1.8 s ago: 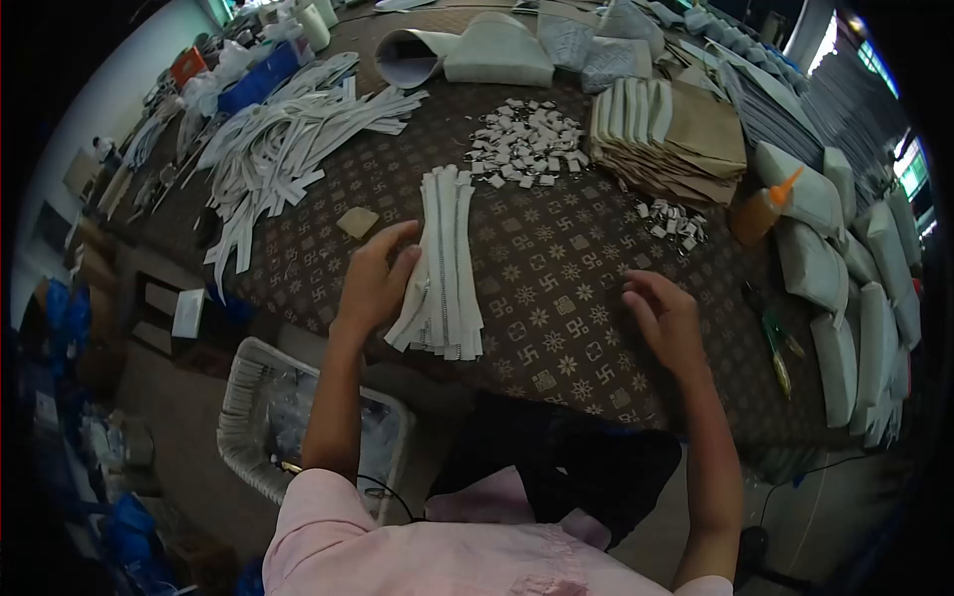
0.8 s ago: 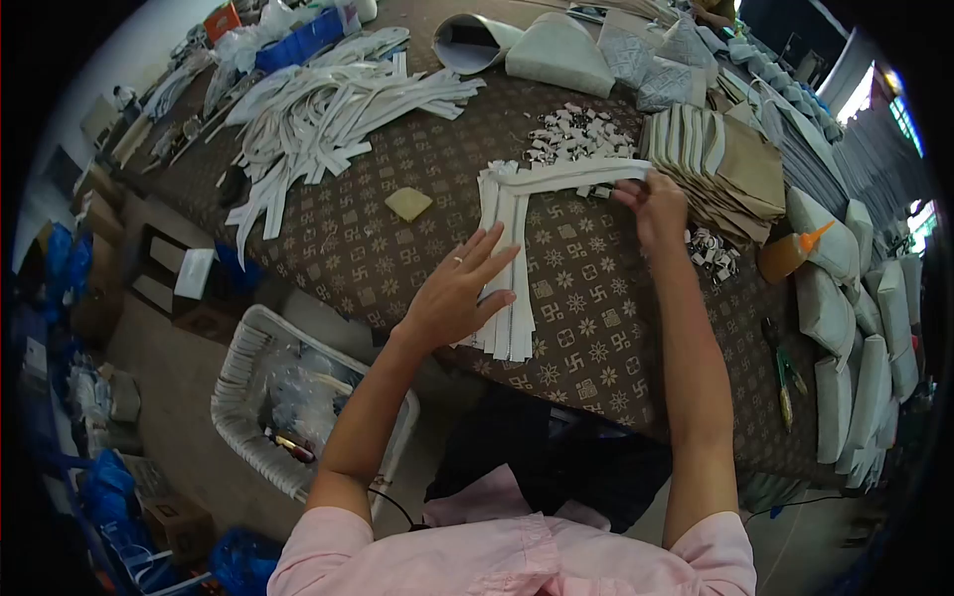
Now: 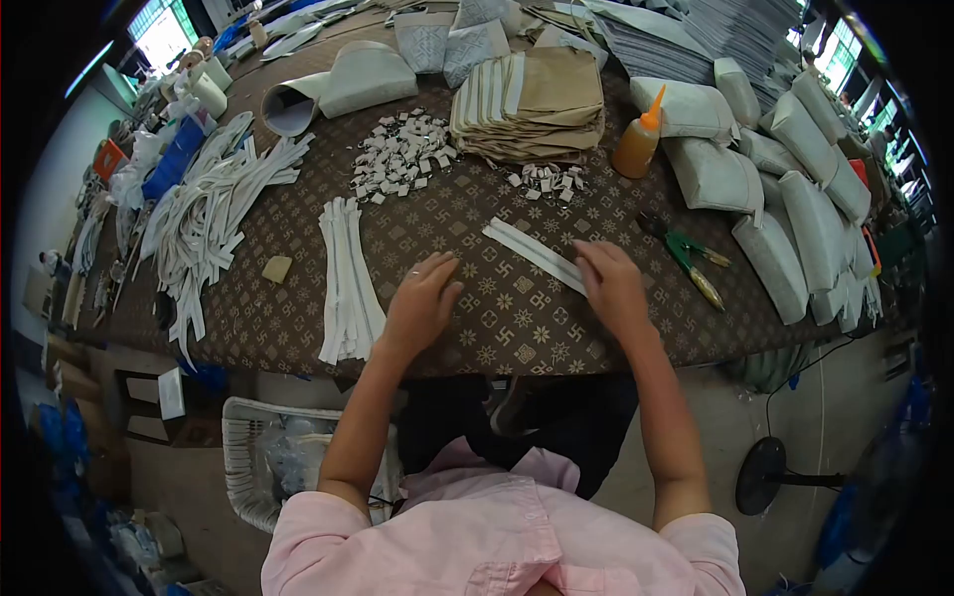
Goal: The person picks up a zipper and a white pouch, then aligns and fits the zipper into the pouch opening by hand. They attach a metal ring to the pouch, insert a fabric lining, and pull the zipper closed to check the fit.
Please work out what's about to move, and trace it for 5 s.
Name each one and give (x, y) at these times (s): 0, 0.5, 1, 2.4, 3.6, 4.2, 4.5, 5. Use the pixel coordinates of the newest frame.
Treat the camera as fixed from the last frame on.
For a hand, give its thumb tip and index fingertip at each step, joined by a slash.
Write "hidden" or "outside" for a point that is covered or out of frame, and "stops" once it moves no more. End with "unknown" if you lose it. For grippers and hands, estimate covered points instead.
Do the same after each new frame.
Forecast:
white zipper strip: (555, 264) (544, 256) (515, 270) (489, 232) (497, 228) (484, 230) (476, 222) (470, 217)
white embossed pouch: (297, 104) (297, 104) (297, 104) (291, 89) (493, 264) (465, 268) (455, 261) (455, 249)
left hand: (453, 281)/(451, 261) (467, 238)/(457, 220) (472, 242)/(475, 252) (282, 77)/(274, 88) (467, 231)/(462, 217) (460, 233)/(473, 187) (449, 228)/(458, 178) (443, 221)/(454, 178)
right hand: (583, 262)/(580, 240) (526, 218)/(520, 223) (500, 248)/(489, 251) (468, 203)/(467, 209) (521, 235)/(524, 233) (513, 257)/(521, 241) (496, 247)/(521, 235) (490, 243)/(515, 230)

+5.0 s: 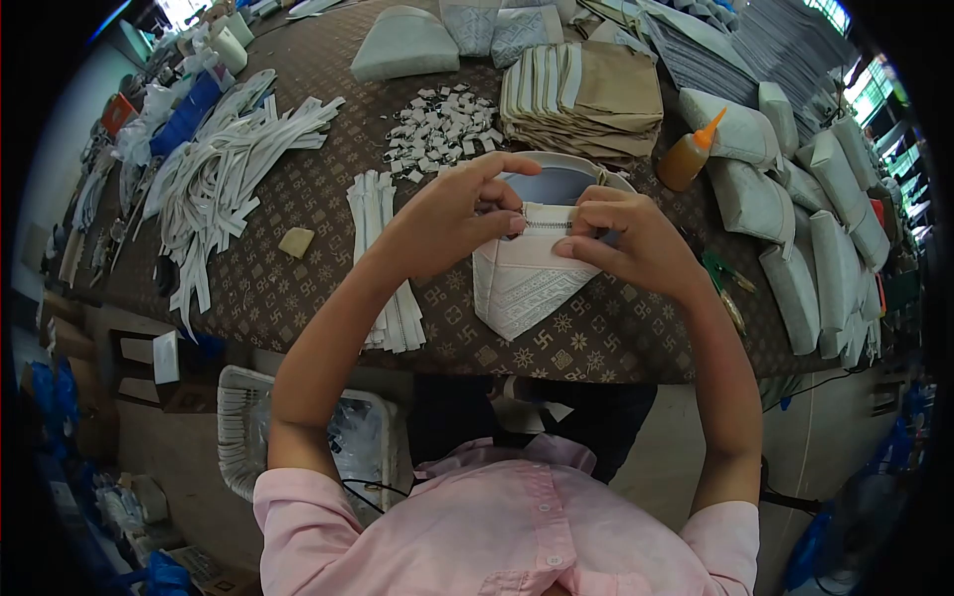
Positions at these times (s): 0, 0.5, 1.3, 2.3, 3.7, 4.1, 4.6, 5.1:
white zipper strip: (547, 223) (544, 222) (561, 222) (560, 220) (558, 223) (563, 222) (574, 228) (563, 256)
white embossed pouch: (537, 261) (530, 257) (556, 260) (573, 264) (565, 264) (608, 281) (674, 334) (648, 361)
left hand: (517, 224)/(531, 177) (519, 224)/(530, 182) (520, 247)/(531, 203) (530, 227)/(537, 218) (540, 255)/(539, 229) (539, 252)/(518, 229) (566, 253)/(593, 176) (545, 279)/(590, 201)
right hand: (564, 254)/(590, 244) (563, 252)/(590, 243) (588, 247)/(579, 204) (588, 248)/(572, 191) (588, 249)/(572, 194) (589, 251)/(585, 191) (630, 273)/(634, 256) (601, 280)/(601, 266)

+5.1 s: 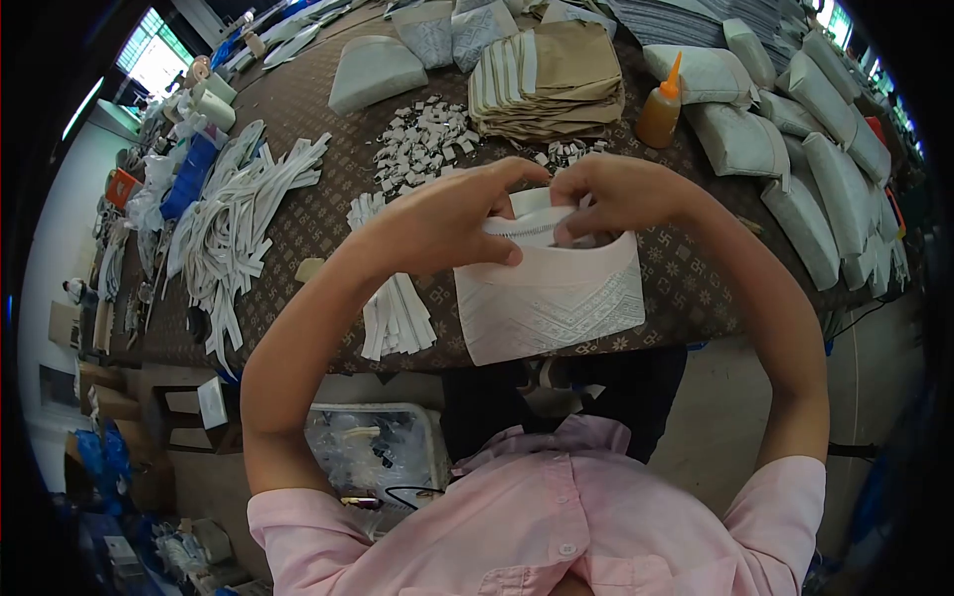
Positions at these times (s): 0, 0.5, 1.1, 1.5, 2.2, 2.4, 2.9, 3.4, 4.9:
white zipper strip: (526, 229) (551, 222) (542, 230) (550, 227) (569, 233) (567, 231) (566, 229) (581, 221) (564, 191)
white embossed pouch: (547, 291) (543, 283) (535, 286) (534, 286) (545, 285) (545, 283) (546, 282) (542, 292) (583, 235)
left hand: (509, 254)/(538, 172) (508, 259)/(513, 237) (501, 264)/(500, 239) (512, 247)/(505, 210) (539, 264)/(535, 225) (536, 264)/(531, 223) (534, 262)/(527, 223) (574, 244)/(584, 199) (547, 212)/(577, 153)
right hand: (571, 245)/(570, 231) (591, 260)/(618, 241) (582, 265)/(611, 245) (584, 263)/(609, 246) (615, 262)/(630, 240) (612, 260)/(625, 233) (614, 254)/(629, 231) (596, 255)/(613, 234) (605, 196)/(599, 176)

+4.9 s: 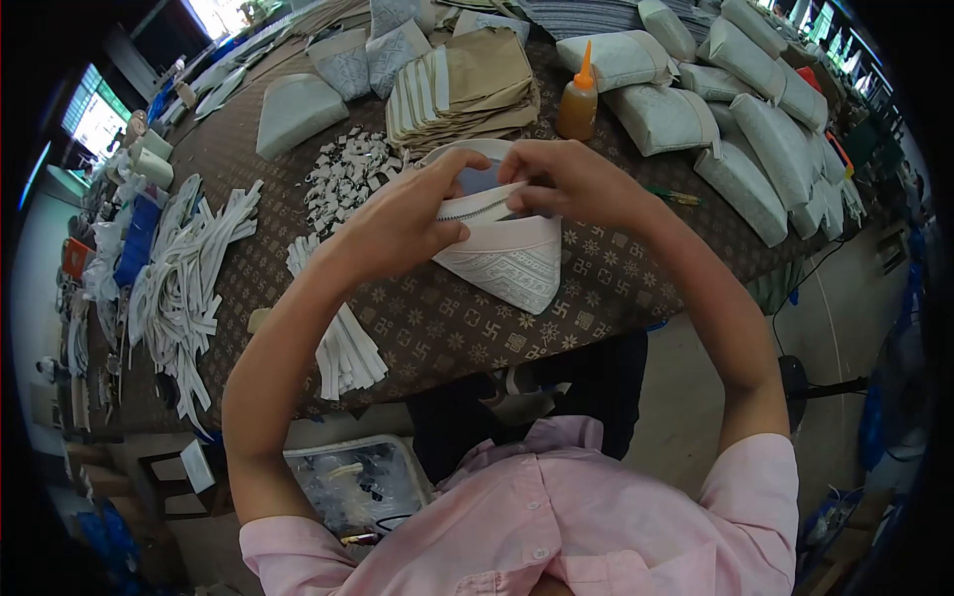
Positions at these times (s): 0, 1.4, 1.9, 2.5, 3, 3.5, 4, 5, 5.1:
white zipper strip: (477, 206) (497, 206) (498, 207) (496, 214) (522, 206) (500, 221) (501, 222) (530, 241) (553, 243)
white embossed pouch: (502, 246) (503, 255) (501, 254) (503, 255) (496, 256) (498, 259) (505, 258) (495, 222) (489, 220)
left hand: (462, 230)/(483, 165) (467, 221)/(486, 170) (471, 227)/(475, 197) (481, 236)/(465, 211) (506, 234)/(507, 183) (489, 250)/(494, 166) (491, 250)/(496, 176) (507, 259)/(509, 238) (497, 267)/(506, 248)
right hand: (520, 202)/(511, 183) (548, 225)/(527, 191) (544, 224)/(527, 189) (528, 230)/(518, 190) (538, 231)/(525, 182) (536, 226)/(509, 206) (538, 225)/(513, 199) (563, 259)/(545, 217) (568, 250)/(555, 211)

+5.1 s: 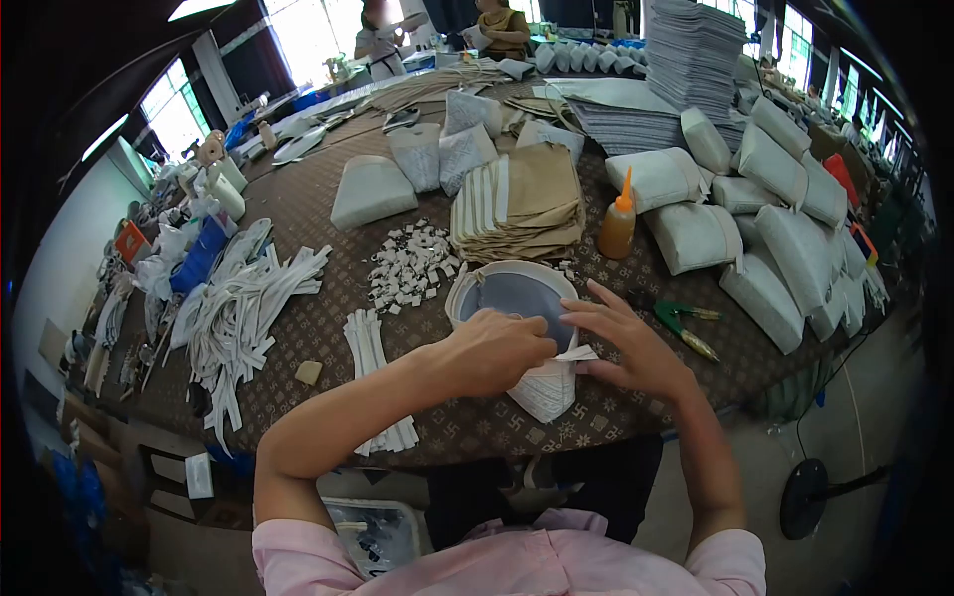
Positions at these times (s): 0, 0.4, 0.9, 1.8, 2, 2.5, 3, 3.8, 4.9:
white zipper strip: (574, 355) (532, 392) (450, 333) (414, 334) (395, 320) (534, 324) (533, 324) (536, 326) (528, 328)
white embossed pouch: (525, 331) (523, 337) (514, 347) (497, 369) (497, 363) (505, 376) stops
left hand: (527, 369)/(536, 355) (504, 385)/(510, 372) (443, 347)/(475, 301) (424, 235)/(443, 249) (336, 246)/(359, 243) (531, 326)/(523, 335) (526, 325)/(519, 336) (529, 329)/(525, 338) (522, 327)/(512, 340)
right hand: (585, 361)/(577, 329) (544, 393)/(547, 382) (494, 420)/(502, 408) (544, 406)/(552, 347) (542, 388)/(555, 340) (548, 346)/(552, 331) (545, 345)/(549, 329) (544, 344)/(551, 329) (540, 337)/(539, 328)

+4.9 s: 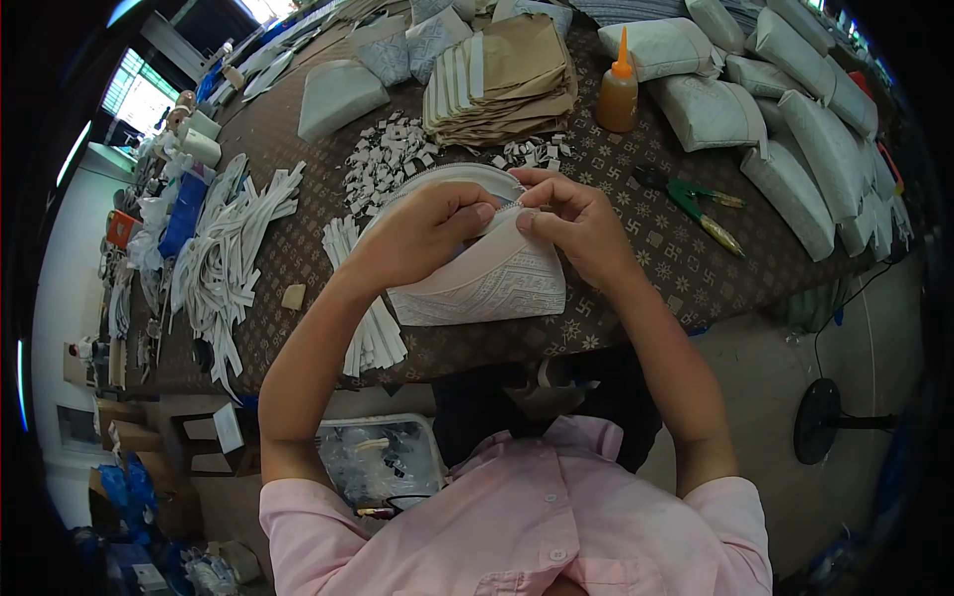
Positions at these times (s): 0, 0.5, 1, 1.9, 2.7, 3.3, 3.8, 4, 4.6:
white zipper strip: (504, 210) (506, 209) (500, 211) (481, 223) (475, 219) (467, 226) (471, 226) (479, 232) (473, 242)
white embossed pouch: (481, 268) (481, 268) (487, 265) (480, 263) (472, 261) (466, 269) (481, 286) (490, 285) (473, 291)
left hand: (493, 209)/(485, 226) (494, 212)/(492, 222) (485, 219)/(470, 224) (477, 256)/(469, 238) (456, 257)/(445, 239) (448, 263)/(440, 250) (484, 248)/(471, 234) (481, 263)/(471, 246) (468, 276)/(462, 253)
right hand: (520, 220)/(520, 209) (523, 218)/(519, 214) (519, 214)/(516, 213) (521, 212)/(516, 210) (506, 222)/(495, 172) (500, 226)/(491, 172) (507, 238)/(476, 173) (521, 243)/(489, 176) (515, 250)/(484, 183)

